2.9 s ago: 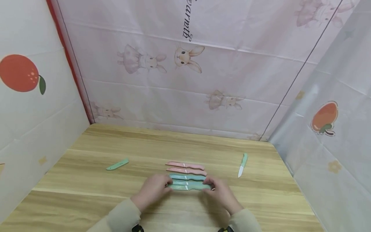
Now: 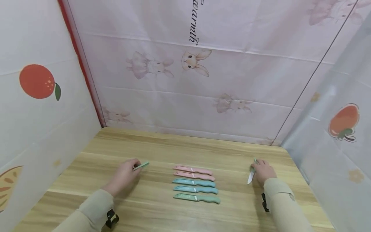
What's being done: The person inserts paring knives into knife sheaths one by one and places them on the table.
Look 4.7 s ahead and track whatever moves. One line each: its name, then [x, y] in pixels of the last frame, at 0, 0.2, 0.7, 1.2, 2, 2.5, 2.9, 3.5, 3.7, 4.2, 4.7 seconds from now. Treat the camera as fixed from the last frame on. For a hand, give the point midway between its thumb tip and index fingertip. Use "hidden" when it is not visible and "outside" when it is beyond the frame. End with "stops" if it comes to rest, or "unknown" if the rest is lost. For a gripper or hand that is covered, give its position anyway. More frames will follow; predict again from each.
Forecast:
green knife sheath: [139, 166] [147, 169] [159, 175] [170, 177] [181, 178] [183, 179] stops
green paring knife with white blade: [253, 170] [255, 172] [250, 169] [236, 167] [217, 175] [216, 178] [212, 179] [210, 180] [209, 181] [207, 181] [205, 181]
left hand: [139, 169] [147, 170] [159, 175] [168, 176] [179, 176] [182, 177] stops
right hand: [252, 168] [253, 171] [249, 171] [239, 166] [228, 170] [224, 172] [221, 174] [219, 175] [218, 176] [216, 176] [214, 177]

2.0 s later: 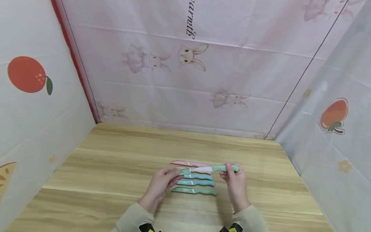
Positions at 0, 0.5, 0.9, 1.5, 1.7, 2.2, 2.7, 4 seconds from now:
green paring knife with white blade: [215, 169] [213, 171] [210, 173] [208, 174] [207, 174] [205, 175] [203, 175] hidden
right hand: [225, 163] [221, 166] [218, 167] [216, 169] [215, 169] [213, 170] [211, 170] unknown

